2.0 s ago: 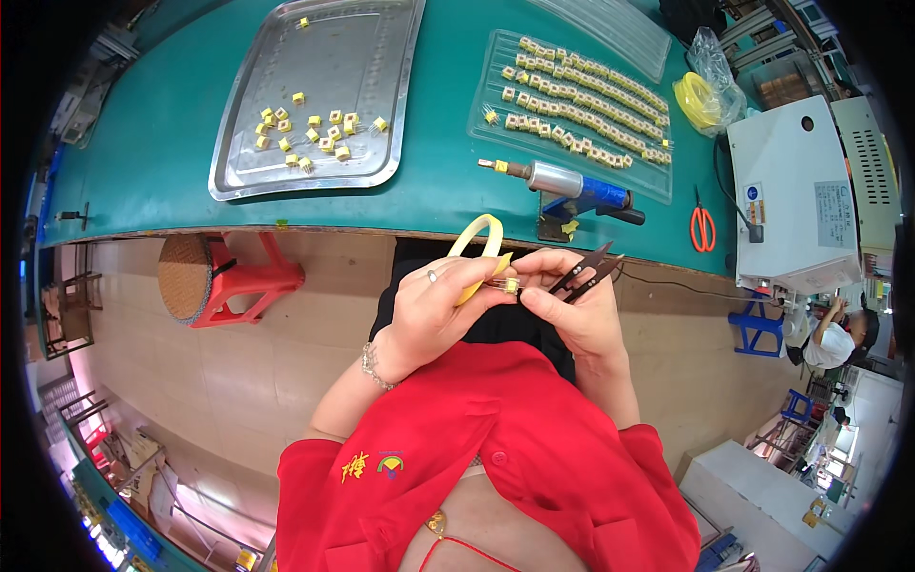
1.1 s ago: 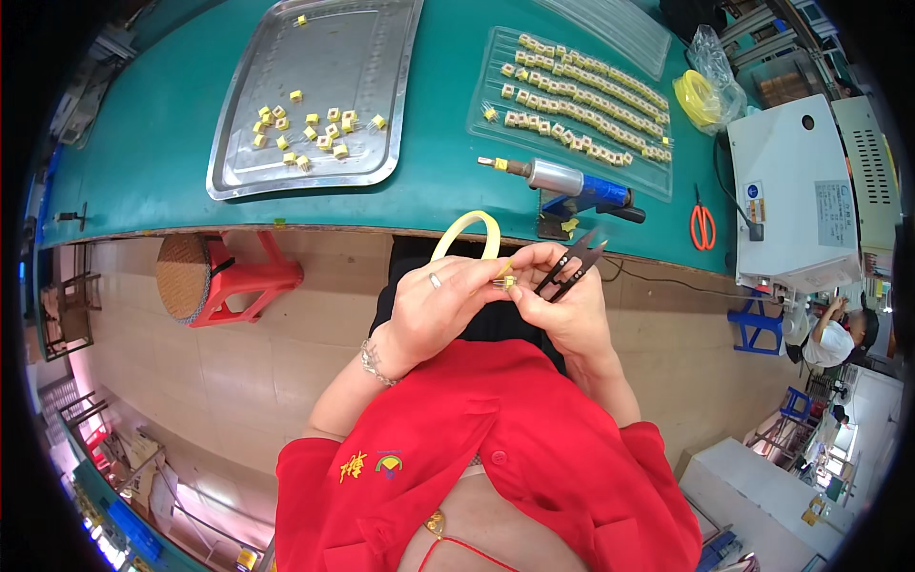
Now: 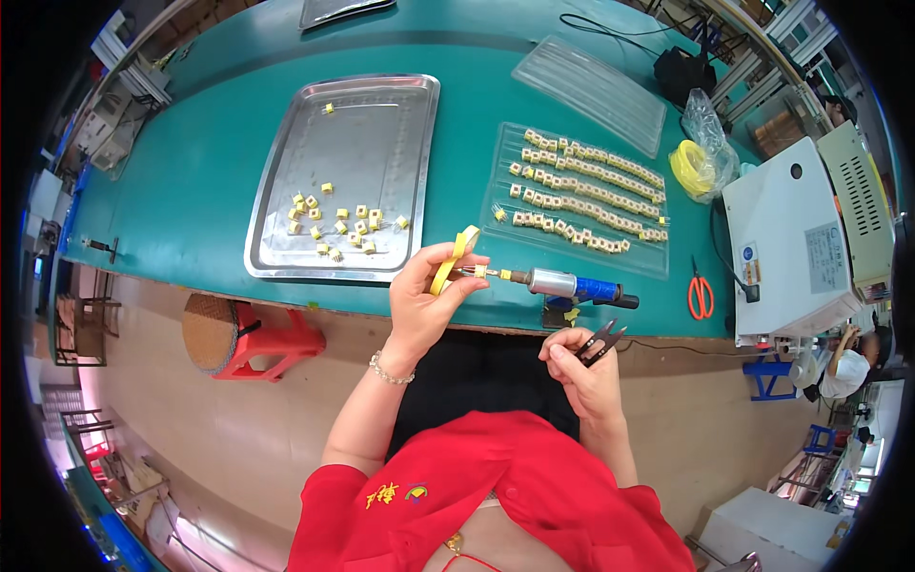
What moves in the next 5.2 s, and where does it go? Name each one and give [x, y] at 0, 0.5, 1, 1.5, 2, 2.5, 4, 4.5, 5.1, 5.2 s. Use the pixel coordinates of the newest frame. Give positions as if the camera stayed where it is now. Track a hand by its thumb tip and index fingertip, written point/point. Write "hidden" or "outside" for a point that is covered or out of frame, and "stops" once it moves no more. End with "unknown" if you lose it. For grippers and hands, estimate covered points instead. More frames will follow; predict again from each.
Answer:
yellow tape roll: [453, 262] [463, 261] [460, 259] [443, 270] [448, 274] [493, 338] [495, 327] [493, 325] [492, 319] [492, 312]
black thread snips: [599, 343] [597, 340] hidden hidden hidden [574, 307] [549, 232] [520, 219] [653, 320] [663, 347]
small yellow transformer bobbin: [480, 270] [492, 274] [490, 268] [495, 271] stops
black crank handle of the winder: [622, 302] [622, 302] [622, 302] [622, 302] [622, 302] [622, 302] hidden hidden [613, 310] [622, 336]
left hand: [477, 279]/[464, 247] [485, 285]/[476, 256] [484, 287]/[469, 242] [464, 291]/[443, 243] [468, 291]/[445, 242] [473, 354]/[495, 329] [495, 353]/[499, 312] [492, 351]/[497, 313] [483, 342]/[487, 303] [484, 334]/[484, 293]
right hand: [554, 349]/[552, 347] [555, 346]/[551, 343] [765, 338]/[746, 245] [736, 411]/[729, 354] [755, 488]/[769, 457] [523, 326]/[516, 309] [510, 255]/[517, 253] [503, 263]/[511, 260] [622, 315]/[613, 320] [632, 327]/[620, 329]

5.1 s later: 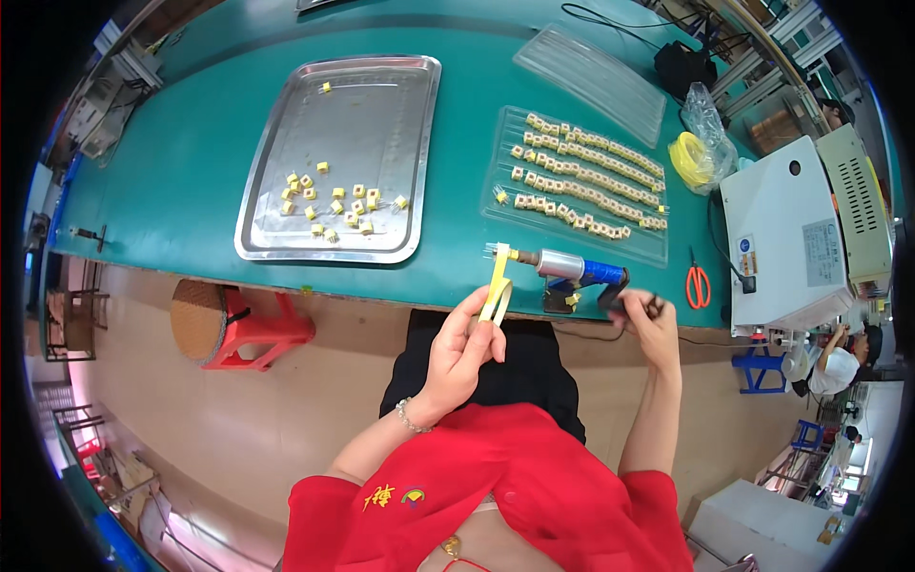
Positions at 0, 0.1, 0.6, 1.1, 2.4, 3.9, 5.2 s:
black thread snips: [653, 306] [664, 334] [694, 255] [647, 316] [544, 219] [533, 221] [650, 332]
black crank handle of the winder: [615, 296] [625, 322] [653, 234] [616, 304] hidden hidden [623, 319]
left hand: [486, 327]/[490, 286] [487, 318]/[486, 276] [487, 308]/[479, 268] [482, 303]/[480, 271] [496, 260]/[494, 242] [489, 271]/[494, 250] [482, 317]/[476, 273]
right hand: [624, 301]/[613, 306] [633, 313]/[621, 315] [669, 229]/[663, 226] [624, 303]/[622, 302] [516, 255]/[515, 244] [512, 262]/[523, 256] [629, 314]/[624, 304]

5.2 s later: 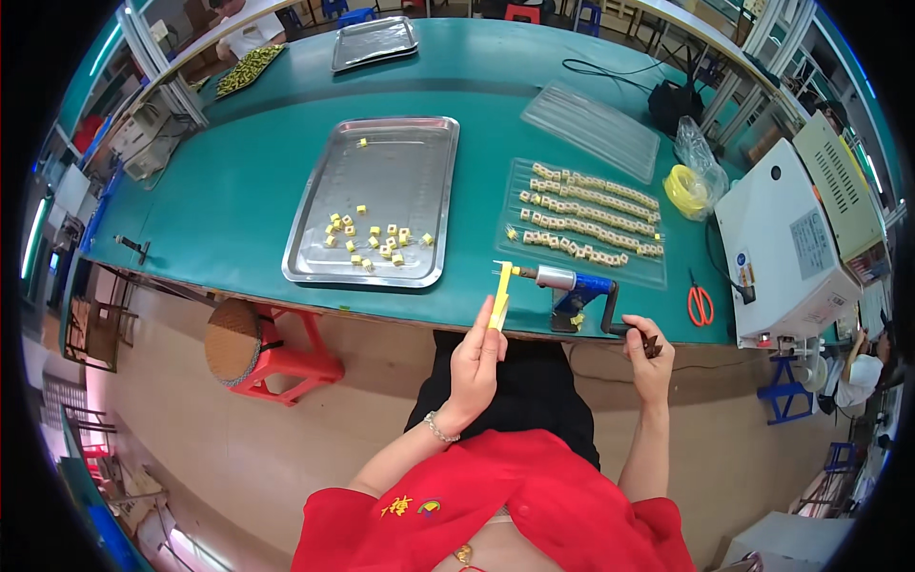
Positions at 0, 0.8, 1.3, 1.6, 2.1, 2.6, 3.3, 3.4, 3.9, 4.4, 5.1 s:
yellow tape roll: [497, 313] [501, 314] [503, 311] [503, 312] [504, 303] [518, 319] [501, 342] [499, 344] [501, 348] [486, 268] [310, 215]
black thread snips: [650, 346] [645, 318] [677, 273] [662, 347] [665, 351] [665, 341] [573, 296] [546, 291] [535, 283] [605, 321] [640, 338]
small yellow transformer bobbin: [506, 267] [510, 293] [510, 294] [510, 288] [512, 289] [519, 269] [360, 221] stops
black crank handle of the winder: [619, 329] [627, 306] [640, 258] [626, 341] [627, 343] [631, 332] hidden hidden hidden hidden [619, 303]
left hand: [494, 333]/[489, 297] [499, 332]/[489, 298] [506, 326]/[495, 292] [503, 329]/[492, 296] [504, 322]/[498, 291] [506, 305]/[508, 282] [502, 307]/[523, 306] [501, 304]/[523, 306] [504, 307]/[528, 311] [523, 289]/[499, 244] [331, 217]/[316, 199]
right hand: [629, 331]/[625, 323] [622, 311]/[621, 305] [648, 257]/[649, 248] [638, 334]/[633, 334] [637, 339]/[634, 333] [640, 329]/[636, 325] [591, 304]/[588, 267] [563, 298]/[555, 262] [551, 293]/[546, 260] [600, 324]/[602, 293] [630, 339]/[638, 318]

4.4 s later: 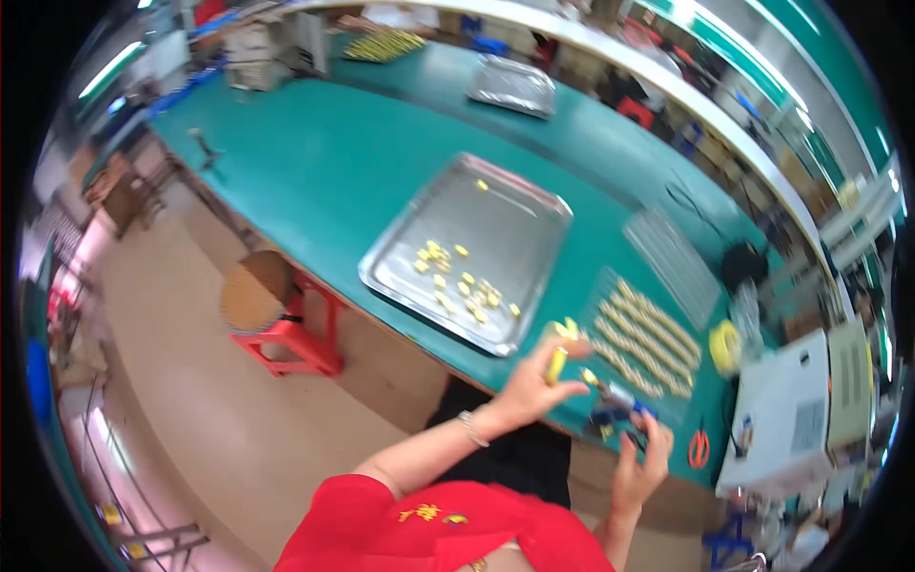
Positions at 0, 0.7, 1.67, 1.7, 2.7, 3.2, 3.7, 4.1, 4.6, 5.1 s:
yellow tape roll: [559, 357] [416, 231] [498, 400] [497, 402] [503, 401] [531, 421] [535, 425] [537, 421] [540, 422] [545, 419]
black thread snips: [636, 436] [644, 456] [681, 406] [681, 404] [662, 452] [601, 455] [600, 455] [601, 457] [603, 453] [601, 448]
small yellow transformer bobbin: [684, 387] [684, 387] [684, 387] [682, 392] [626, 439] [551, 454] [557, 455] stops
left hand: [581, 387]/[579, 342] [436, 244]/[427, 219] [490, 397]/[498, 377] [491, 399]/[500, 379] [505, 423]/[509, 388] [540, 456]/[553, 416] [545, 457]/[555, 424] [548, 453]/[557, 428] [550, 454]/[556, 434] [552, 454]/[561, 441]
right hand: [630, 437]/[645, 414] [637, 454]/[649, 438] [675, 404]/[683, 399] [676, 402]/[684, 396] [630, 446]/[626, 427] [565, 458]/[567, 448] [567, 458]/[569, 451] [567, 453]/[567, 447] stops

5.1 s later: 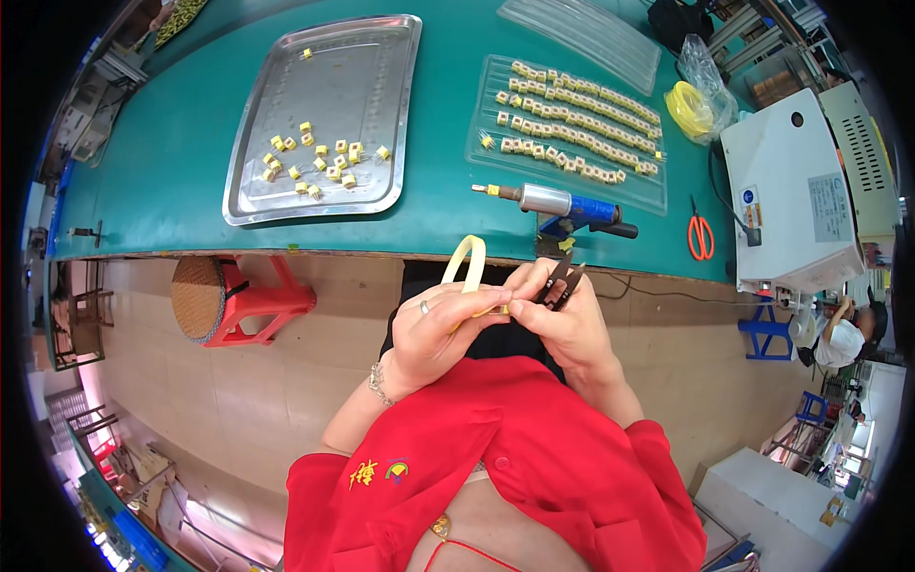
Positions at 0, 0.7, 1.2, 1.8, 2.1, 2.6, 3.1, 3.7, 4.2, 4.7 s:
black thread snips: [559, 285] [567, 289] [570, 290] [578, 300] [574, 307] [574, 302] [564, 282] [573, 288] [570, 281] [569, 281]
left hand: [496, 312]/[493, 296] [490, 313]/[479, 281] [492, 314]/[485, 289] [501, 316]/[490, 294] [500, 314]/[492, 292] [496, 314]/[482, 274] [495, 319]/[480, 273] [490, 315]/[471, 262] [492, 318]/[487, 276] [497, 315]/[492, 276]

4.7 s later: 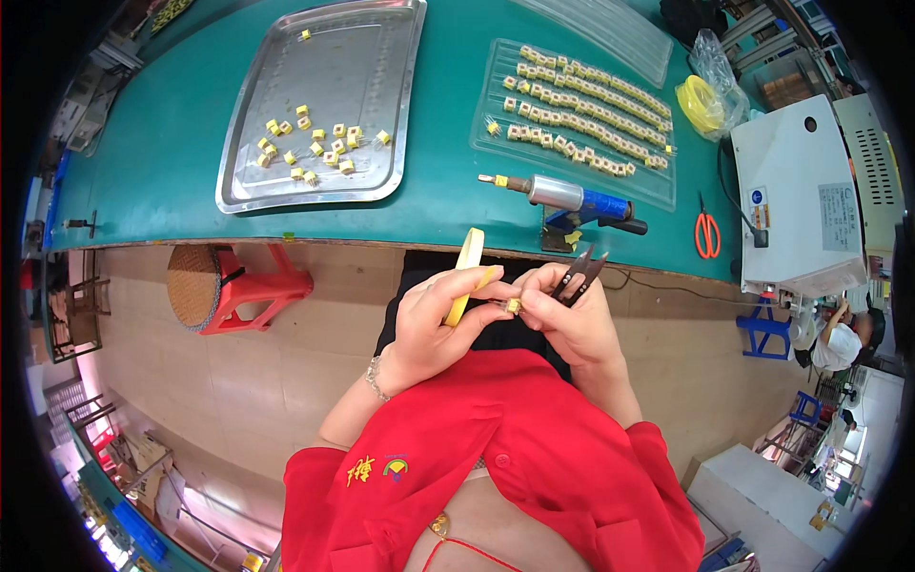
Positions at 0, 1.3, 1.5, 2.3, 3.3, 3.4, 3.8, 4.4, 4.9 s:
yellow tape roll: [465, 275] [468, 272] [479, 286] [487, 290] [448, 259] stops
small yellow transformer bobbin: [513, 306] [496, 296] [488, 288] [479, 271] [499, 286] [500, 288] [506, 299] stops
left hand: [501, 310]/[497, 271] [488, 299]/[476, 249] [483, 291]/[476, 246] [464, 273]/[480, 236] [480, 286]/[472, 247] [480, 287]/[475, 249] [487, 297]/[484, 262] [490, 301]/[494, 273] [493, 304]/[491, 283]
right hand: [527, 298]/[522, 295] [523, 299]/[516, 292] [517, 299]/[511, 292] [506, 301]/[497, 288] [515, 285]/[513, 274] [516, 288]/[514, 275] [522, 298]/[521, 290] stops

